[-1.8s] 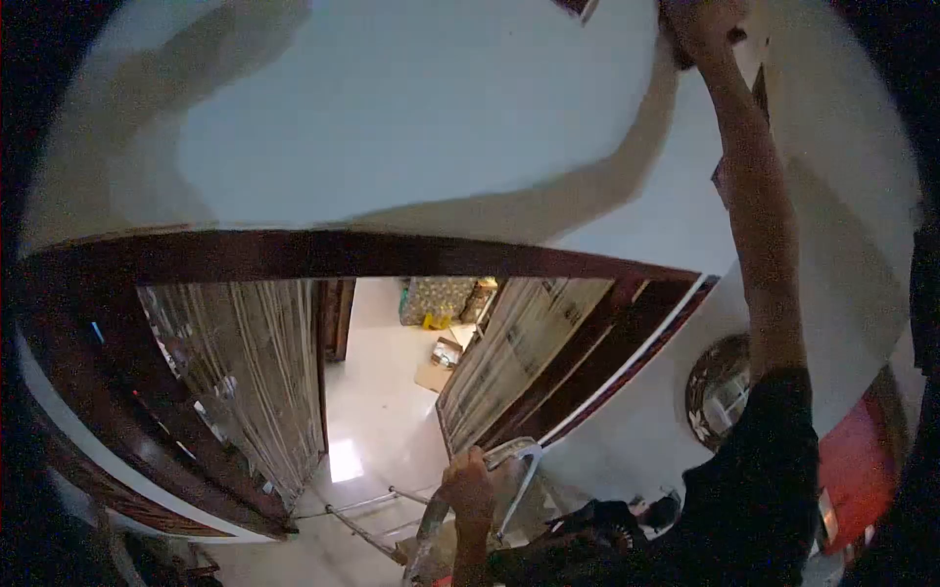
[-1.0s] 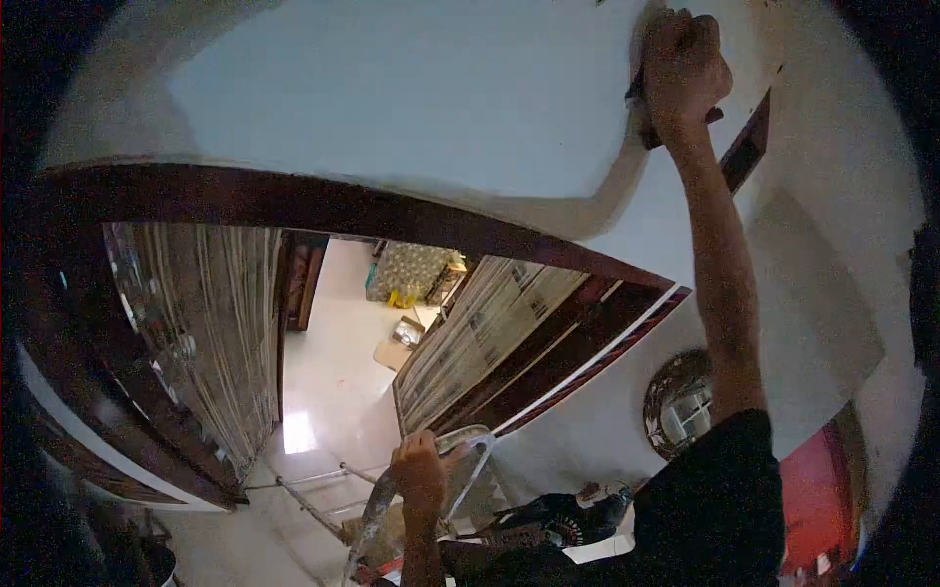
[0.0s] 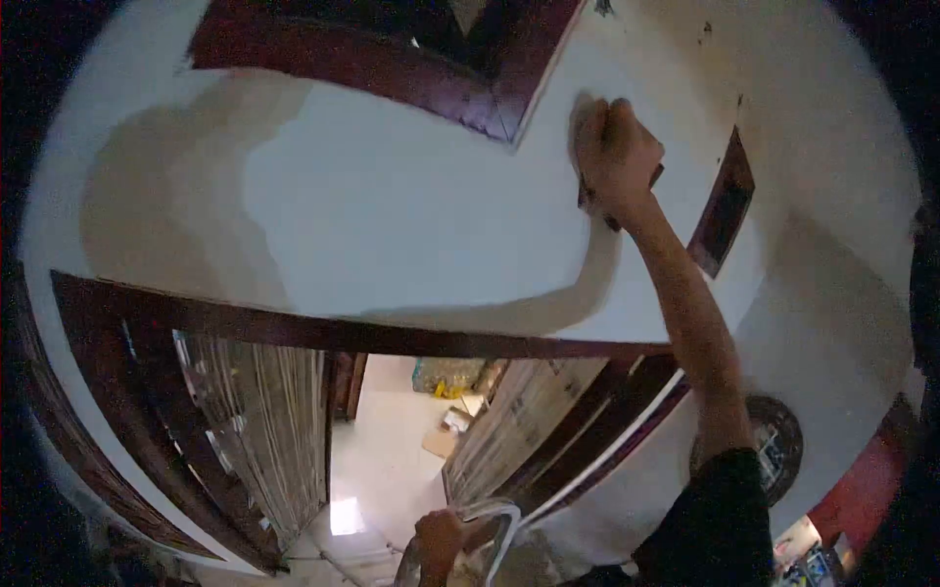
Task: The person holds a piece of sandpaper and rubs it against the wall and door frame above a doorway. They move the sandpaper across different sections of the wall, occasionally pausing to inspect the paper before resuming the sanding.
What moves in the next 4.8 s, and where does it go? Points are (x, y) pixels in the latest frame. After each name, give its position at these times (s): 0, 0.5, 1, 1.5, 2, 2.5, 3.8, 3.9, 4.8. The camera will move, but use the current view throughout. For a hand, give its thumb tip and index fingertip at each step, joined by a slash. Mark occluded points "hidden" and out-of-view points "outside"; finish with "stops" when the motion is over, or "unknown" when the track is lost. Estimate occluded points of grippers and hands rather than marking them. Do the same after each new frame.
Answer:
brown sandpaper sheet: (590, 195) (669, 130) (689, 142) (708, 117) (699, 179) (708, 121) (663, 130) (640, 203) (627, 191)
left hand: (489, 519)/(455, 522) (492, 524)/(450, 524) (500, 523)/(469, 524) (509, 522)/(473, 527) (522, 518)/(482, 518) (511, 518)/(476, 523) (506, 517)/(475, 520) (493, 522)/(475, 526) (512, 517)/(478, 521)
right hand: (590, 108)/(606, 121) (605, 56)/(624, 73) (625, 72)/(639, 86) (631, 77)/(646, 85) (648, 97)/(663, 116) (657, 45)/(663, 64) (652, 38)/(664, 65) (633, 83)/(651, 105) (615, 107)/(628, 123)

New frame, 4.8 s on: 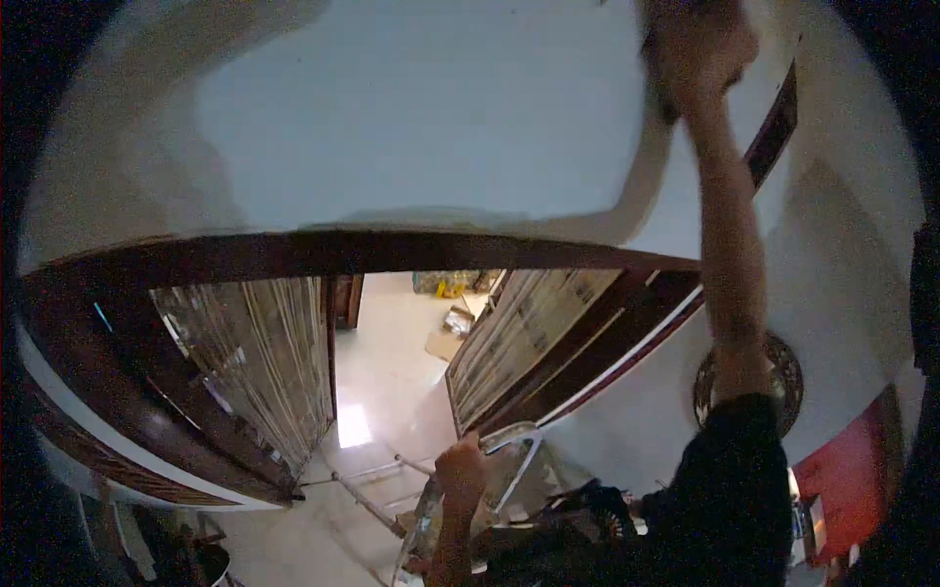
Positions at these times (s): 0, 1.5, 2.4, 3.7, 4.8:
brown sandpaper sheet: (664, 97) (688, 40) (604, 67) (671, 24) (685, 45)
left hand: (509, 450)/(475, 452) (525, 434)/(485, 430) (528, 428)/(485, 429) (520, 428)/(485, 424) (532, 431)/(488, 430)
right hand: outside/(668, 19) outside (460, 46)/(469, 37) outside outside

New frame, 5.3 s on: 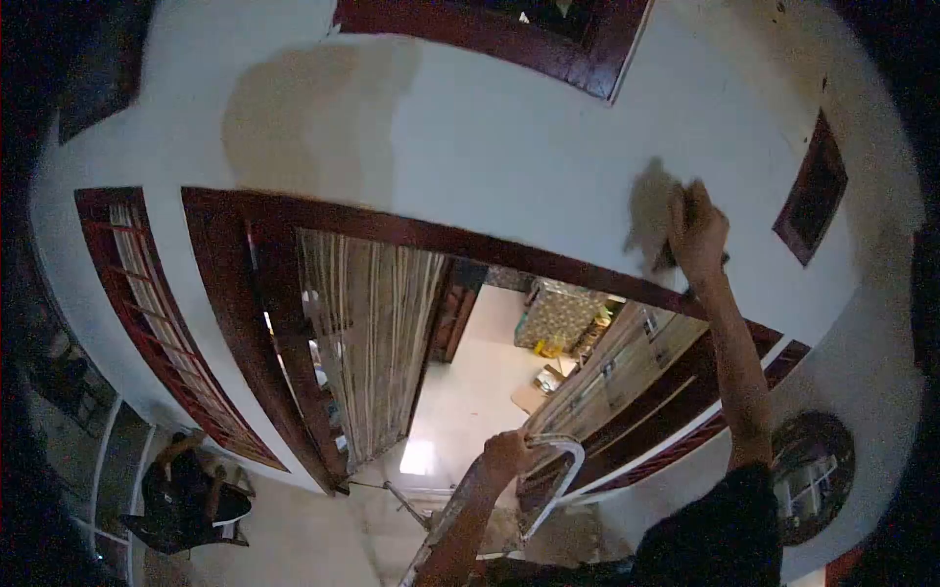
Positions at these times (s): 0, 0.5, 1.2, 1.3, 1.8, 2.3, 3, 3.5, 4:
brown sandpaper sheet: (668, 255) (647, 274) (644, 271) (644, 266) (740, 130) (745, 165) (760, 106) (758, 298) (725, 371)
left hand: (551, 451)/(525, 442) (562, 177)/(541, 112) (568, 266)/(539, 205) (511, 366)/(484, 331) (521, 431)/(498, 450) (520, 426)/(500, 449) (511, 443)/(489, 457) (511, 428)/(488, 449) (606, 399)/(596, 381)
right hand: (670, 194)/(680, 194) (637, 218)/(651, 220) (641, 217)/(654, 230) (642, 211)/(653, 223) (690, 51)/(699, 62) (735, 72)/(741, 73) (771, 42)/(771, 62) (782, 225)/(775, 249) (746, 319)/(737, 334)

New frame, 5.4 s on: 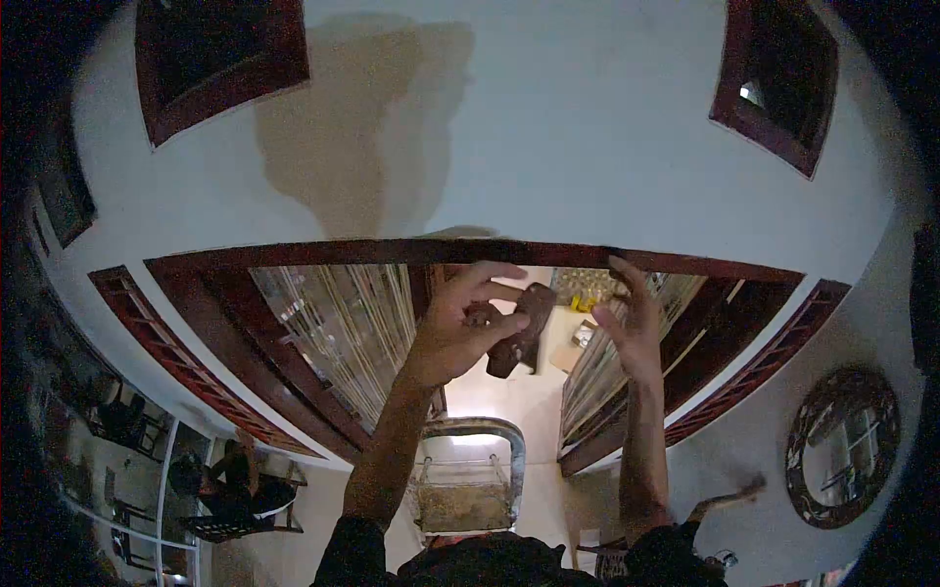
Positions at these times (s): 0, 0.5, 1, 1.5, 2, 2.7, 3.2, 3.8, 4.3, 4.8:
brown sandpaper sheet: (519, 329) (519, 347) (549, 389) (703, 274) (694, 194) (718, 171) (710, 173) (707, 176) (604, 148) (528, 182)
left hand: (523, 321)/(521, 289) (542, 369)/(536, 339) (535, 385)/(529, 357) (492, 449)/(467, 427) (504, 435)/(470, 418) (506, 434)/(481, 417) (508, 426)/(484, 411) (502, 435)/(478, 416) stops
right hand: (589, 313)/(607, 274) (543, 359)/(547, 335) (539, 389)/(534, 372) (683, 278)/(708, 251) (644, 196)/(681, 150) (684, 154)/(701, 114) (676, 153)/(695, 121) (679, 150)/(700, 122) (545, 154)/(575, 102) (496, 207)/(494, 149)

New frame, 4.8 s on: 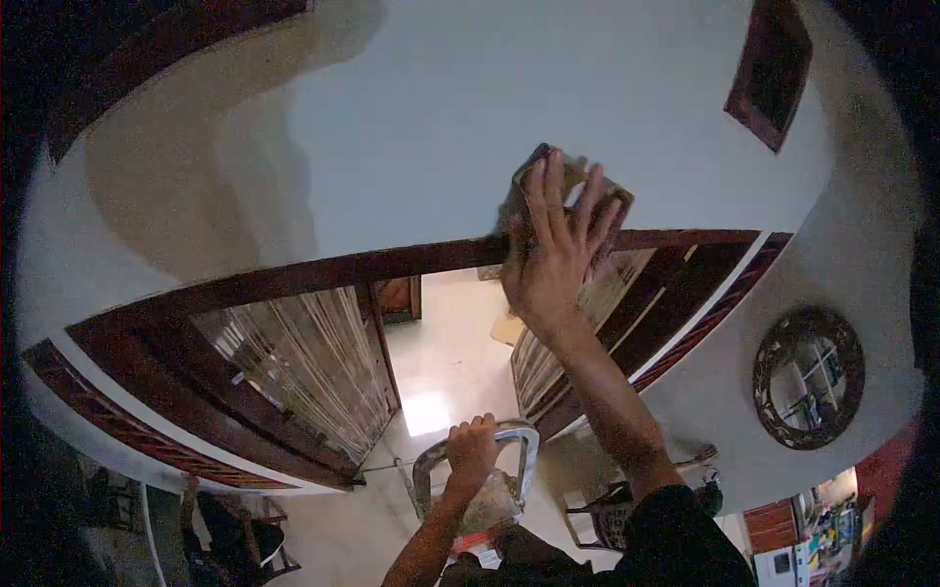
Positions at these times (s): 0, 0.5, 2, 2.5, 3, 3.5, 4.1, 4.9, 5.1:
brown sandpaper sheet: (573, 198) (587, 201) (661, 245) (668, 249) (668, 228) (670, 233) (675, 235) (665, 242) (676, 255)
right hand: (526, 223)/(538, 159) (542, 226)/(543, 164) (636, 255)/(655, 227) (668, 254)/(664, 243) (663, 220)/(662, 217) (658, 240)/(659, 232) (659, 257)/(673, 230) (653, 259)/(657, 236) (665, 261)/(670, 243)

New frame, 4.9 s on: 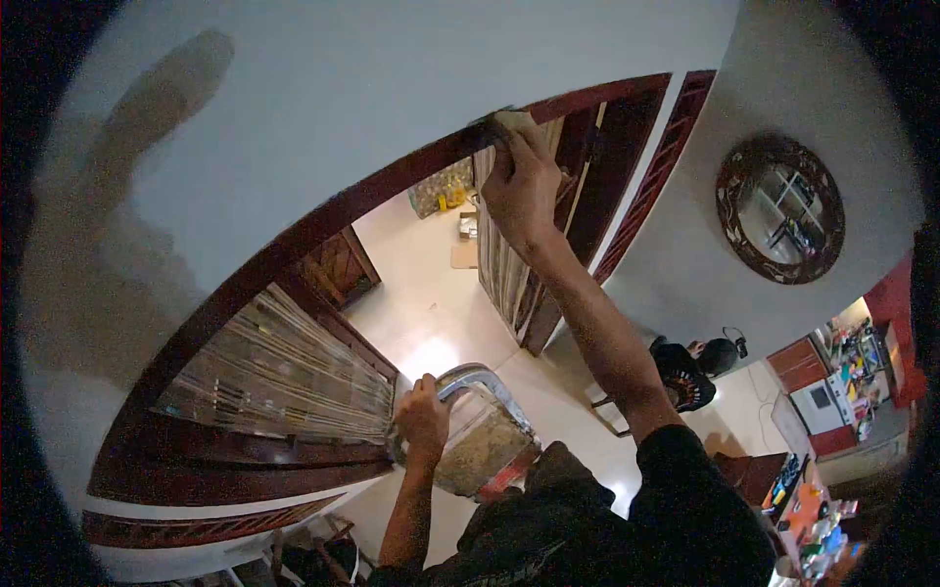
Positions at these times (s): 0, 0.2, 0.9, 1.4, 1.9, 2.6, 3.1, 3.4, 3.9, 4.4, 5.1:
brown sandpaper sheet: (510, 126) (525, 137) (534, 100) (563, 122) (549, 131) (609, 381) (633, 428) (638, 421) (644, 430) stops
left hand: (463, 393)/(432, 390) (461, 391)/(431, 390) (459, 391)/(431, 384) (466, 389)/(431, 387) (465, 391)/(435, 388) (441, 388)/(407, 382) (430, 365)/(404, 358) (436, 358)/(409, 350) (440, 372)/(413, 361) (418, 395)/(391, 377) (418, 393)/(389, 372)
right hand: (503, 153)/(495, 125) (513, 150)/(510, 127) (496, 151)/(486, 108) (536, 148)/(527, 105) (508, 164)/(514, 129) (602, 386)/(600, 375) (629, 429)/(628, 430) (635, 424)/(635, 423) (640, 434)/(640, 427) (635, 432)/(636, 436) (642, 428)/(641, 432)

